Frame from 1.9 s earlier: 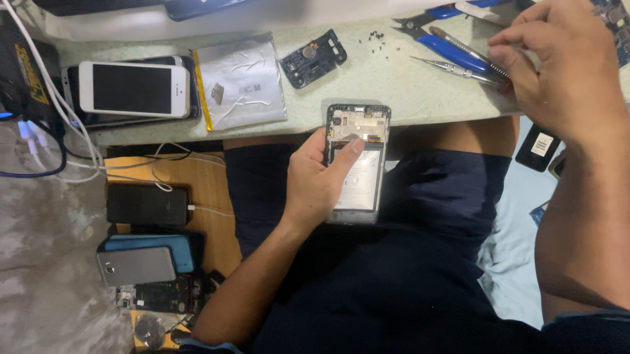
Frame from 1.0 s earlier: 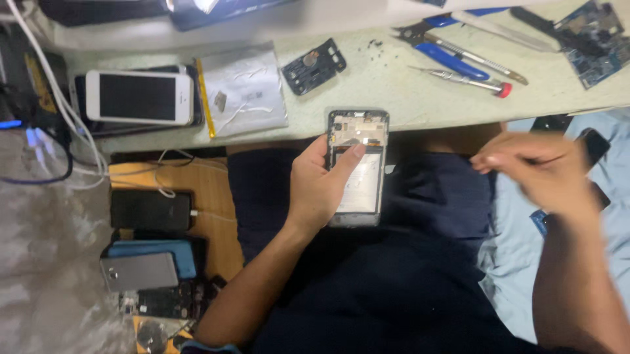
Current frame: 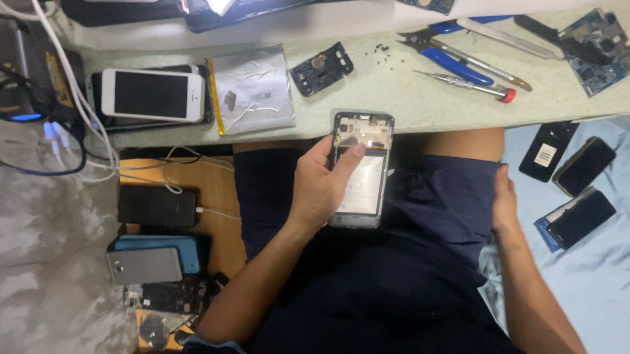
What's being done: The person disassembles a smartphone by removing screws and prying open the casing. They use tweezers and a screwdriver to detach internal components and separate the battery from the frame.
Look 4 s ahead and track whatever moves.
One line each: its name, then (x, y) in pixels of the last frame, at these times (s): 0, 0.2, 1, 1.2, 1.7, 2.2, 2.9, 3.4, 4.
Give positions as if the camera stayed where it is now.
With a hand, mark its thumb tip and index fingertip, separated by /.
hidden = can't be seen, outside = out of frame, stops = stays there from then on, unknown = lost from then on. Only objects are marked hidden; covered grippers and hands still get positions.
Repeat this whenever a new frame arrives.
metal pry tool with ribbed handle: (480, 65) (480, 65) (481, 61) (478, 59) (554, 53) (462, 148) (432, 170) (425, 172) (426, 172)
left hand: (360, 147)/(366, 140) (356, 146)/(366, 139) (363, 145)/(339, 95) (362, 144)/(338, 92) (361, 144)/(340, 96) (366, 151)/(345, 101) stops
right hand: (508, 161)/(488, 165) (511, 169)/(517, 171) (506, 80)/(514, 63) (501, 79)/(510, 60) (533, 81)/(546, 68) (421, 142)/(433, 134) (406, 148)/(412, 144) (401, 150)/(406, 146) (401, 152)/(406, 148)

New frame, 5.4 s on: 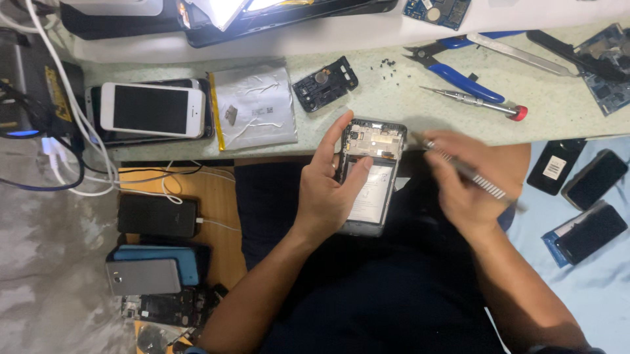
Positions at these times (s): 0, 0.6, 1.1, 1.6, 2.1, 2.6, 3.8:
opened smartphone with exposed battery: (370, 177) (373, 176) (372, 176) (375, 212) (374, 216) stops
metal pry tool with ribbed handle: (467, 171) (469, 150) (476, 102) (466, 128) (459, 134) (453, 134) (447, 140)
left hand: (369, 163)/(348, 114) (371, 165)/(350, 115) (371, 168)/(353, 117) (384, 183)/(376, 165) (386, 176)/(387, 170) stops
right hand: (427, 152)/(436, 143) (427, 142)/(429, 133) (430, 119)/(422, 114) (425, 153)/(415, 151) (423, 151)/(414, 151) (423, 150)/(415, 152) (421, 157)/(412, 155)

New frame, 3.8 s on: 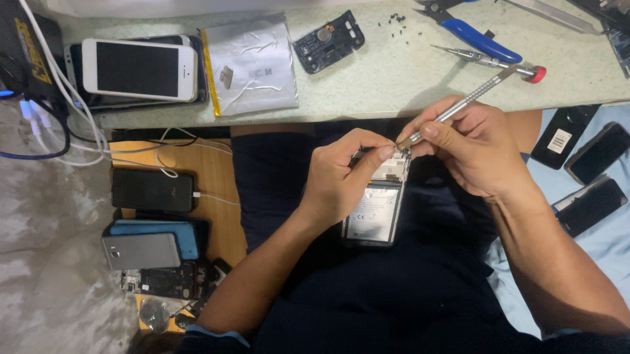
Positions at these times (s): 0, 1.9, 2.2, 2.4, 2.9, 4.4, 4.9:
opened smartphone with exposed battery: (375, 195) (371, 191) (373, 189) (371, 185) (375, 187) (395, 191) (392, 189)
metal pry tool with ribbed handle: (457, 107) (401, 170) hidden hidden hidden (486, 167) (479, 158)
left hand: (390, 151)/(392, 145) (368, 134)/(383, 138) (378, 146)/(380, 127) (375, 151)/(373, 130) (374, 166)/(375, 143) (395, 163)/(406, 140) (391, 164)/(402, 137)
right hand: (428, 127)/(418, 125) (398, 143)/(397, 133) (456, 17)/(451, 13) outside unknown

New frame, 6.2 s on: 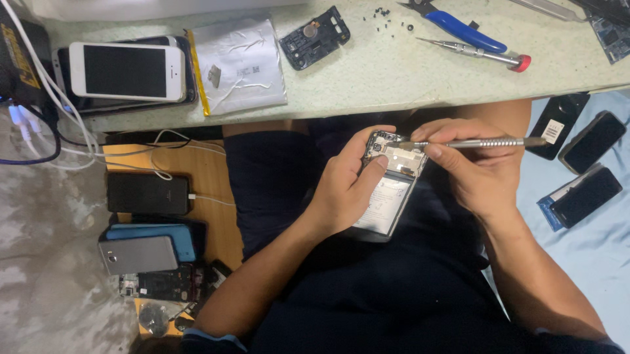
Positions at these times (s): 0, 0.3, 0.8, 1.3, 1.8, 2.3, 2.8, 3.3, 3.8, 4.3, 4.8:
opened smartphone with exposed battery: (388, 187) (389, 187) (387, 187) (386, 185) (386, 184) (387, 185) (385, 184) (379, 184) (383, 185) (385, 169) (376, 173)
metal pry tool with ribbed handle: (469, 144) (467, 138) (469, 148) (467, 147) (465, 139) (463, 137) (457, 138) (450, 144) (435, 135) (458, 134) (503, 103)
left hand: (384, 160)/(392, 132) (385, 161)/(393, 132) (384, 161)/(392, 131) (384, 161)/(391, 130) (385, 160)/(393, 130) (379, 150)/(392, 129) (374, 142)/(393, 132) (367, 144)/(373, 117) (365, 148)/(377, 143) (378, 129)/(391, 127) (365, 138)/(383, 126)
right hand: (431, 151)/(436, 141) (433, 147)/(437, 136) (430, 154)/(434, 144) (429, 153)/(435, 145) (433, 148)/(438, 138) (427, 150)/(432, 142) (420, 149)/(425, 137) (412, 152)/(416, 140) (404, 148)/(407, 136) (420, 138)/(427, 126) (474, 111)/(463, 120)

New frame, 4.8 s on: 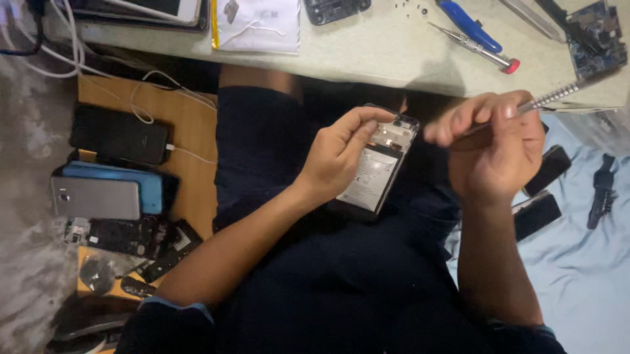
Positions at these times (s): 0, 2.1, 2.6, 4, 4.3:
opened smartphone with exposed battery: (377, 162) (385, 152) (396, 126) (433, 73) (417, 81)
metal pry tool with ribbed handle: (522, 108) hidden (440, 137) (492, 103) (487, 106)
left hand: (374, 125)/(392, 117) (381, 148)/(385, 84) (388, 118)/(386, 53) (424, 100)/(431, 47) (415, 99)/(418, 53)
right hand: (492, 112)/(480, 119) (474, 14)/outside (406, 153)/(419, 136) (433, 120)/(442, 99) (433, 119)/(441, 112)

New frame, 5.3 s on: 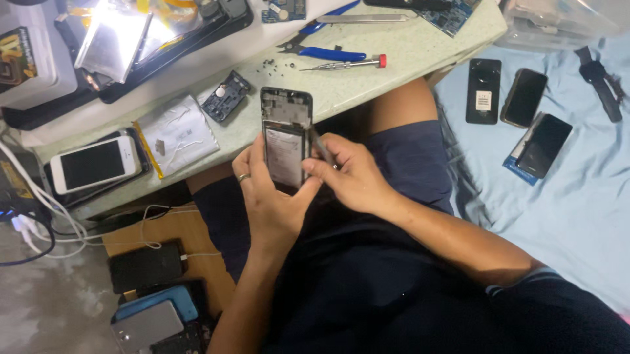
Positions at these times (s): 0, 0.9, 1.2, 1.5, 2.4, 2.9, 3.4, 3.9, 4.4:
opened smartphone with exposed battery: (286, 140) (301, 147) (298, 140) (301, 131) (306, 129) (301, 132) (294, 136) (286, 136) (285, 137)
metal pry tool with ribbed handle: (323, 149) (237, 82) (274, 122) (351, 138) (340, 127) (333, 120) (331, 130) (317, 138) (367, 37)
left hand: (316, 175)/(259, 135) (318, 172)/(271, 135) (318, 173)/(273, 131) (317, 172)/(273, 127) (306, 173)/(274, 128) (298, 187)/(284, 149) (300, 179)/(298, 158) (297, 180)/(291, 159) (297, 179)/(290, 159)
right hand: (308, 163)/(314, 164) (266, 104)/(243, 21) (284, 142)/(256, 64) (331, 158)/(317, 139) (325, 144)/(324, 146) (321, 143)/(318, 141) (313, 148)/(318, 146) (310, 152)/(314, 143) (384, 51)/(373, 40)

